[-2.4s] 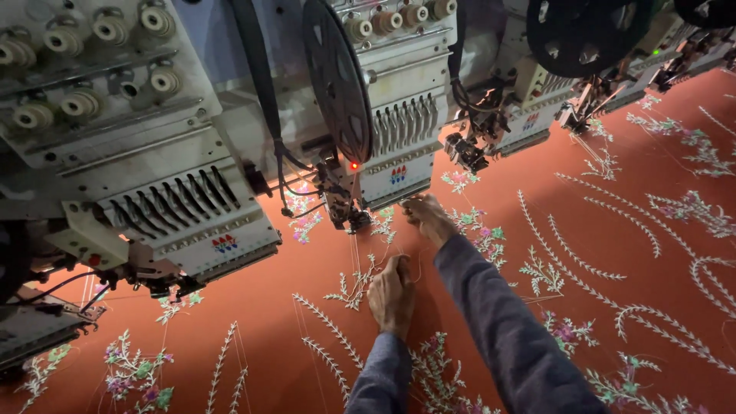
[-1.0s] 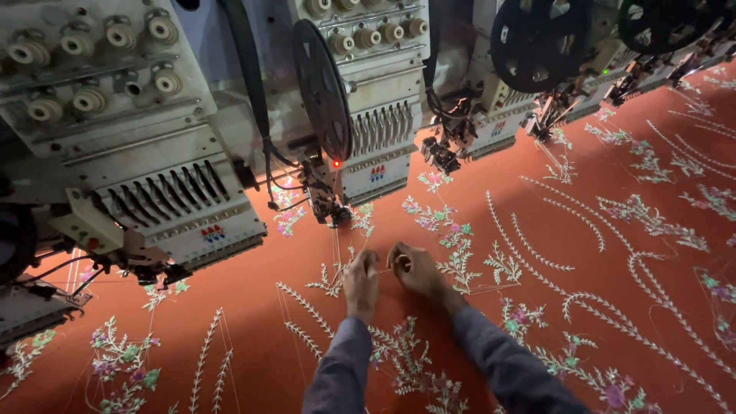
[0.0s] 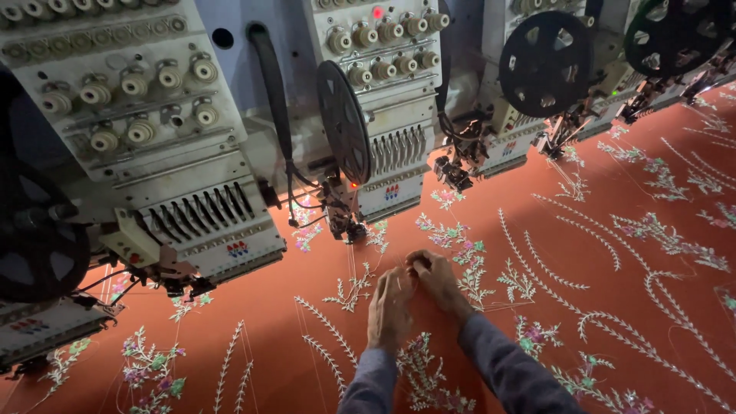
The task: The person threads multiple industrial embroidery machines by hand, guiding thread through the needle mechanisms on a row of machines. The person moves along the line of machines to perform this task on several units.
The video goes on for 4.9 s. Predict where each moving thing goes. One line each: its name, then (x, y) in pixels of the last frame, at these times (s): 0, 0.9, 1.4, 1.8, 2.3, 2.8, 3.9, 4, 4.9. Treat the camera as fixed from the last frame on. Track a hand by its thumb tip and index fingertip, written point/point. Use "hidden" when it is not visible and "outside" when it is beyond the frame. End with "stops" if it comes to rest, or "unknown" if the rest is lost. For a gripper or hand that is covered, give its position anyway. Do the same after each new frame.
left hand: (391, 307)/(401, 271) (417, 299)/(420, 297) (401, 296)/(414, 299) (397, 299)/(412, 297) (400, 299)/(413, 291) (409, 299)/(414, 298) (403, 294)/(413, 291) (401, 297)/(412, 290) (402, 307)/(411, 302)
right hand: (416, 262)/(407, 262) (401, 231)/(404, 239) (394, 209)/(410, 216) (393, 205)/(397, 210) (395, 202)/(392, 206) (401, 227)/(404, 231) (390, 211)/(405, 218) (393, 209)/(396, 215) (397, 223)/(395, 232)

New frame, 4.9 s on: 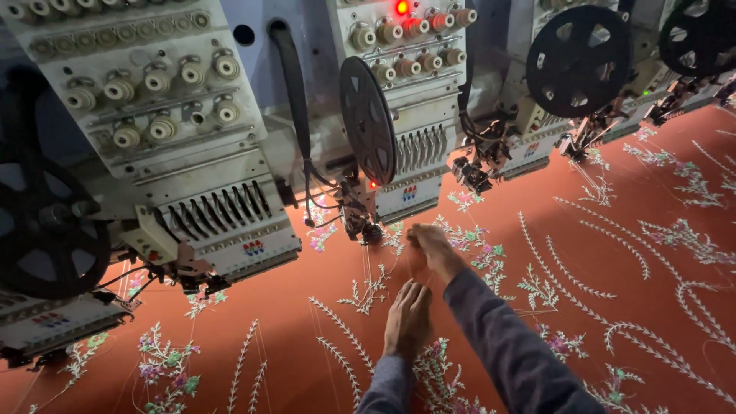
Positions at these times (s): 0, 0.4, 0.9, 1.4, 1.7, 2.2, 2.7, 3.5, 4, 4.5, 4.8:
thin white thread: (423, 274) (420, 272) (427, 278) (418, 273) (414, 274) (415, 270) (413, 273) (411, 271) (410, 270) (398, 282) (362, 345)
left hand: (418, 310)/(428, 305) (426, 307)/(429, 305) (418, 303)/(427, 299) (426, 302)/(431, 304) (430, 303)/(432, 304) (425, 300)/(430, 299) (426, 305)/(437, 292) (424, 294)/(426, 302) (425, 301)/(425, 302) (402, 298)/(407, 300) (366, 347)/(374, 344)
right hand: (413, 224)/(410, 233) (409, 228)/(415, 236) (400, 209)/(399, 212) (412, 220)/(414, 218) (403, 227)/(405, 235) (394, 214)/(397, 218) (405, 220)/(410, 228) (389, 213)/(389, 219) (412, 230)/(407, 231) (404, 284)/(394, 261) (357, 363)/(353, 323)

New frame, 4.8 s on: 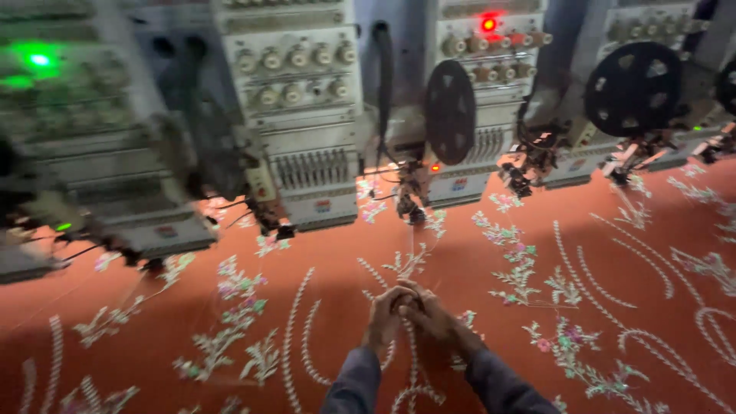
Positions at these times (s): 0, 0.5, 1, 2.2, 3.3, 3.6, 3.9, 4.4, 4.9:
thin white thread: (405, 296) (331, 333) (384, 348) (352, 267) (348, 256) (353, 258) (355, 256) (358, 245) (358, 247)
left hand: (408, 298)/(415, 297) (313, 342)/(318, 331) (359, 353)/(368, 359) (344, 280)/(345, 282) (340, 274)/(343, 275) (344, 252)/(350, 255) (348, 247)/(355, 251) (363, 264)/(361, 263) (361, 259)/(361, 261)
right hand: (400, 307)/(398, 279) (352, 333)/(365, 343) (394, 356)/(385, 362) (365, 247)/(364, 245) (358, 223)/(372, 219) (359, 256)/(365, 248) (357, 260)/(362, 255) (348, 219)/(362, 228) (352, 215)/(367, 220)

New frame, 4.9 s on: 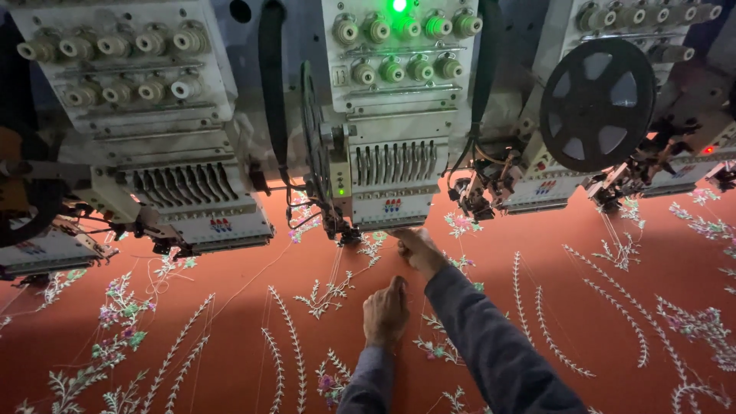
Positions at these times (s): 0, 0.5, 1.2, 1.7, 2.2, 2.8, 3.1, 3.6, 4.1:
thin white thread: (398, 270) (396, 275) (398, 271) (391, 266) (389, 268) (389, 279) (381, 269) stops
left hand: (403, 287)/(402, 289) (390, 279)/(395, 279) (397, 284)/(394, 288) (395, 286)/(394, 284) (394, 288)/(395, 283) (378, 269)/(387, 270) (382, 292)/(382, 285) (386, 284)/(383, 281) (384, 285)/(383, 280)
right hand: (392, 231)/(409, 238) (400, 259)/(419, 252) (401, 251)/(405, 253) (388, 236)/(392, 234) (391, 241)/(408, 236) (396, 281)/(402, 275) (379, 246)/(381, 250) (372, 240)/(379, 230) (372, 234)/(373, 224)

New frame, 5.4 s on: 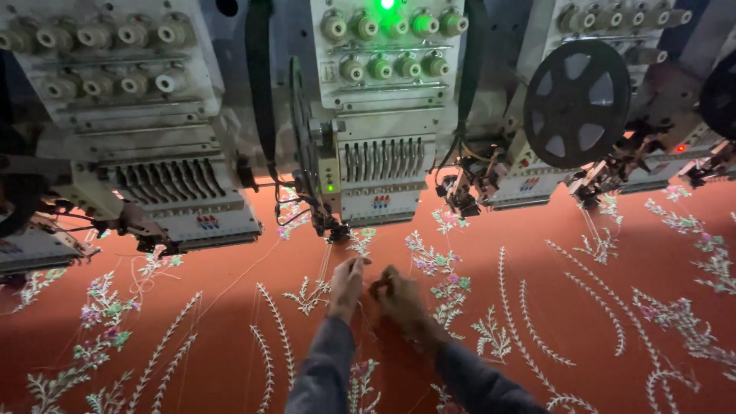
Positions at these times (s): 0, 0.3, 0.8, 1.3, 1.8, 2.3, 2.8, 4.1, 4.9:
thin white thread: (368, 278) (373, 264) (364, 261) (373, 274) (376, 280) (387, 273) (384, 273) stops
left hand: (360, 258)/(369, 259) (371, 286)/(369, 283) (368, 280)/(370, 282) (366, 275)/(370, 280) (364, 268)/(378, 261) (371, 292)/(387, 286) (375, 290)/(379, 284) (374, 289)/(376, 284) (381, 289)/(378, 292)
right hand: (378, 286)/(382, 281) (380, 239)/(387, 238) (367, 237)/(370, 238) (386, 267)/(378, 266) (393, 280)/(378, 276) (394, 231)/(404, 240) (390, 216)/(399, 223) (384, 214)/(390, 218) (376, 232)/(377, 238)

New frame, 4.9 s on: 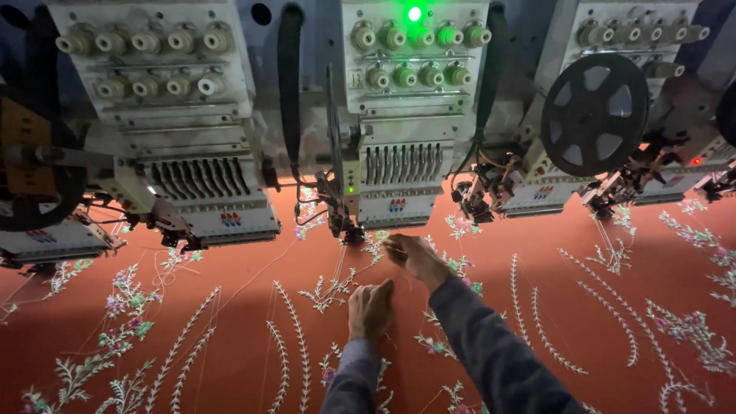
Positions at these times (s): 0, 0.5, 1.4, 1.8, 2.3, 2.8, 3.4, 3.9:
right hand: (389, 234)/(390, 240) (388, 217)/(396, 224) (391, 241)/(393, 248) (387, 222)/(389, 225) (388, 225)/(381, 228) (383, 247)/(379, 253) (377, 219)/(377, 222) (392, 265)/(387, 255)

